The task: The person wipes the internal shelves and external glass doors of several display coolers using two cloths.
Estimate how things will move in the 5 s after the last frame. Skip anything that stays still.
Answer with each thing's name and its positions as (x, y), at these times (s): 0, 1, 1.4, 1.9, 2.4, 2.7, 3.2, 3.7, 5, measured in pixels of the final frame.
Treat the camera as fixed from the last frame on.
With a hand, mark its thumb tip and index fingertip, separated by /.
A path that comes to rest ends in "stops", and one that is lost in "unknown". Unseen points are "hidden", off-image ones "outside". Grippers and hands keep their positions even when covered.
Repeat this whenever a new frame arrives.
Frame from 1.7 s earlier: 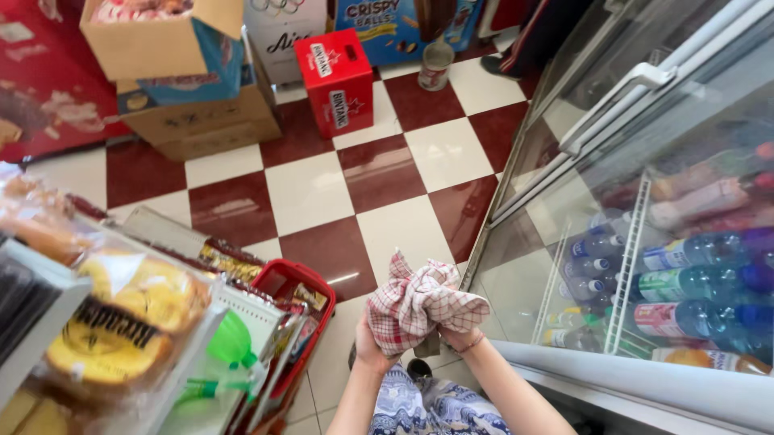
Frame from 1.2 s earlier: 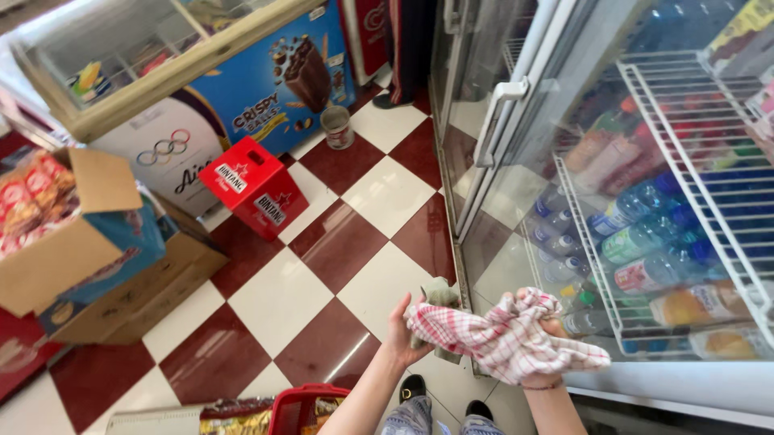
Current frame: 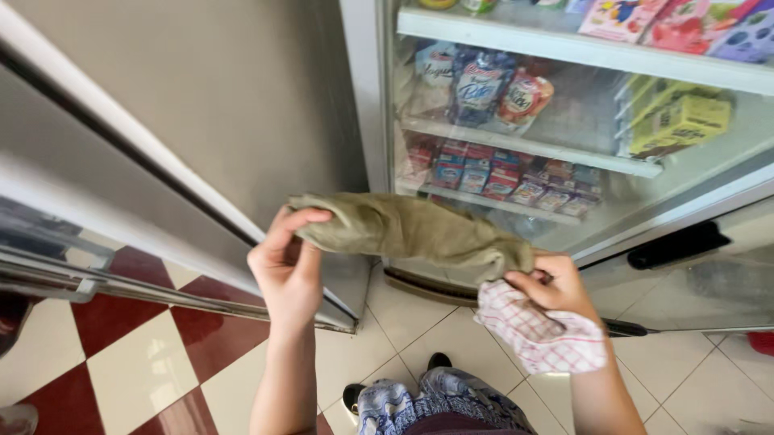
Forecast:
red and white checkered cloth: (544, 332) (469, 320) (439, 283) (498, 290) (501, 311) (515, 322) (455, 318) (535, 209) (558, 119)
olive green cloth: (411, 230) (548, 198) (485, 186) (410, 203) (463, 256) (466, 266) (491, 240) (525, 96) outside
left hand: (320, 229)/(326, 215) (554, 187)/(585, 161) (475, 177)/(505, 154) (313, 159)/(319, 142) (458, 254)/(471, 243) (471, 257)/(478, 261) (496, 233)/(505, 223) (420, 71)/(415, 42) outside
right hand: (513, 277)/(522, 283) (445, 293)/(448, 260) (426, 241)/(450, 213) (479, 251)/(482, 239) (472, 268)/(464, 255) (480, 282)/(478, 265) (463, 275)/(457, 257) (576, 125)/(599, 116) outside

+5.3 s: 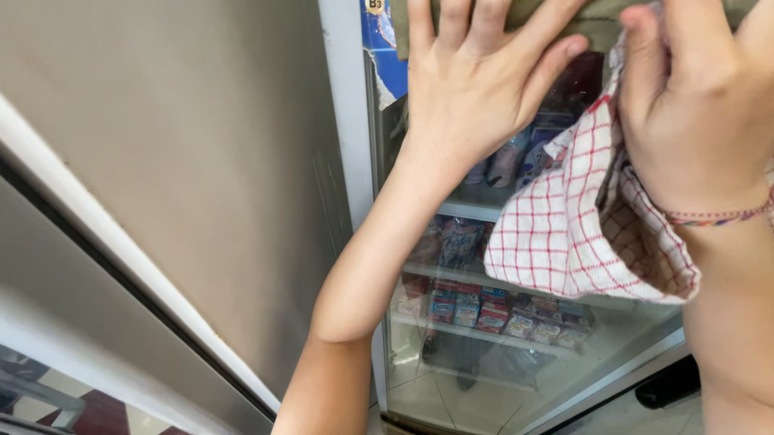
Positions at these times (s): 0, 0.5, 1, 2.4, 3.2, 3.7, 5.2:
red and white checkered cloth: (587, 224) (553, 300) (502, 145) (660, 356) (745, 341) outside (476, 413)
olive green cloth: (568, 22) (493, 139) outside (654, 236) (768, 195) outside (455, 329)
left hand: (573, 37)/outside (474, 189)/(492, 142) outside (621, 274)/(669, 237) (762, 270)/outside outside (447, 345)/(451, 328)
right hand: (614, 87)/(652, 11) (537, 200)/(538, 137) outside (695, 277)/(700, 222) outside outside (483, 369)/(474, 322)

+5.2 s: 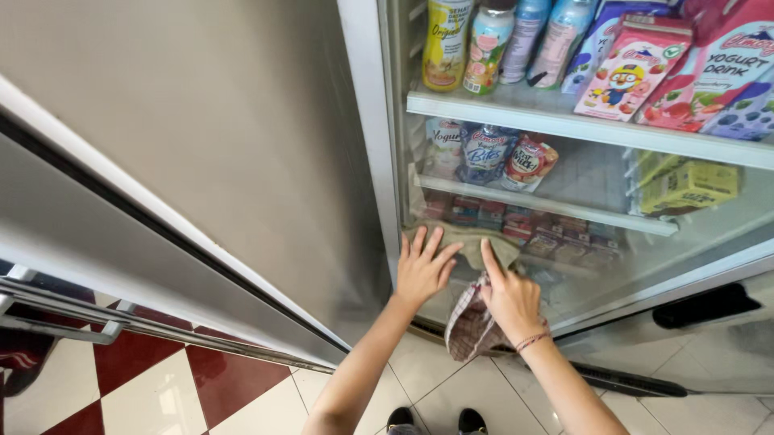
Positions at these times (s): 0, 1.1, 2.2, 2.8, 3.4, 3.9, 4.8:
red and white checkered cloth: (472, 324) (477, 304) (603, 276) (617, 338) (678, 330) (585, 367) (482, 336)
olive green cloth: (463, 244) (464, 237) (622, 204) (602, 280) (712, 265) (587, 307) (492, 272)
left hand: (452, 260)/(459, 243) (457, 255)/(461, 238) (584, 234)/(608, 212) (582, 298)/(601, 280) (681, 279)/(703, 262) (574, 322)/(583, 304) (481, 284)/(484, 271)
right hand: (486, 286)/(485, 239) (495, 270)/(484, 230) (651, 240)/(662, 204) (629, 314)/(628, 279) (715, 292)/(747, 262) (597, 336)/(609, 303) (500, 317)/(510, 275)

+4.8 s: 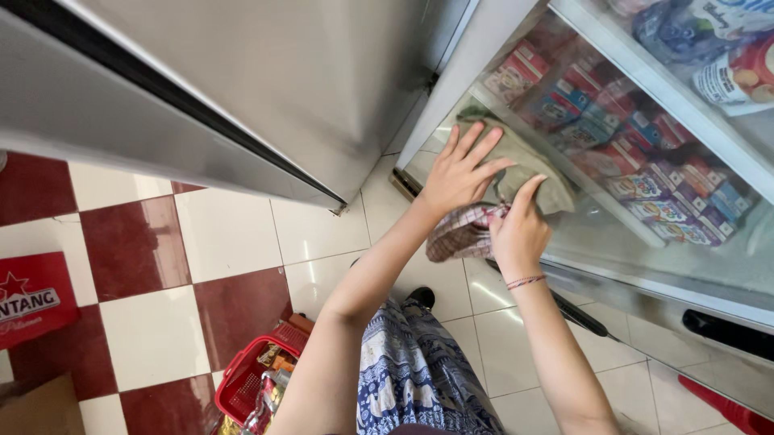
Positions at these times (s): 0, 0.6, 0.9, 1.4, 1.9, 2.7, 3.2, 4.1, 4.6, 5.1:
red and white checkered cloth: (463, 232) (455, 206) (460, 201) (453, 218) (445, 237) (522, 294) (555, 304) (547, 311) (478, 298) (505, 289)
olive green cloth: (518, 163) (473, 146) (490, 145) (470, 162) (460, 188) (566, 250) (615, 274) (607, 289) (510, 271) (556, 256)
left hand: (494, 173)/(508, 158) (459, 156)/(466, 141) (477, 157)/(483, 144) (459, 169)/(464, 158) (452, 199)/(454, 181) (547, 259)/(563, 248) (588, 284)/(619, 273) (579, 293)/(605, 292) (495, 273)/(511, 269) (537, 262)/(554, 254)
right hand: (494, 219)/(539, 176) (485, 190)/(493, 150) (489, 191)/(507, 156) (474, 203)/(485, 168) (465, 224)/(473, 195) (552, 287)/(583, 268) (602, 297)/(642, 285) (586, 308)/(627, 302) (500, 293)/(521, 279) (538, 282)/(575, 274)

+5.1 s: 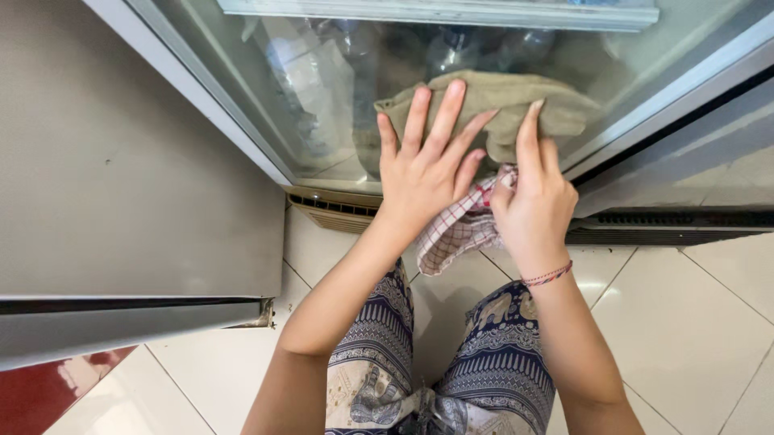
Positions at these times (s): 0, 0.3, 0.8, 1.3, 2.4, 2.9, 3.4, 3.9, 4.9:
red and white checkered cloth: (462, 226) (442, 246) (377, 219) (360, 250) (368, 232) (466, 276) (572, 263) (558, 290) hidden
olive green cloth: (490, 111) (445, 160) (379, 109) (329, 167) (394, 114) (463, 201) (633, 194) (566, 213) hidden
left hand: (475, 148)/(483, 112) (438, 185)/(438, 155) (374, 143)/(367, 109) (330, 184)/(319, 163) (393, 151)/(384, 113) (463, 222)/(461, 200) (606, 215)/(630, 191) (557, 236)/(571, 196) unknown
right hand: (508, 176)/(538, 107) (470, 211)/(478, 152) (408, 173)/(405, 103) (364, 207)/(340, 157) (401, 170)/(417, 105) (487, 247)/(494, 195) (614, 231)/(656, 199) (570, 262)/(576, 215) unknown

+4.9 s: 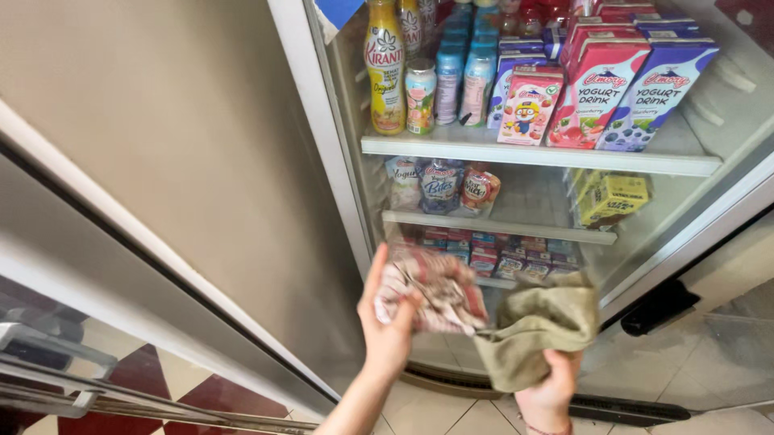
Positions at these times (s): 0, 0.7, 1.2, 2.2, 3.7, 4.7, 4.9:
red and white checkered cloth: (429, 290) (361, 153) (304, 66) outside (448, 82) (342, 225) (347, 258)
olive green cloth: (541, 329) (570, 327) (540, 310) (584, 313) (609, 318) (479, 327) (480, 341)
left hand: (415, 297)/(386, 251) (418, 186)/(391, 151) (362, 100)/(329, 54) outside (463, 93)/(463, 48) (380, 250)/(363, 230) (385, 264)/(375, 244)
right hand: (552, 349)/(561, 306) (590, 329)/(595, 294) (585, 312)/(588, 282) (600, 312)/(600, 283) (619, 337)/(631, 309) (485, 346)/(500, 314) (486, 363)/(502, 331)

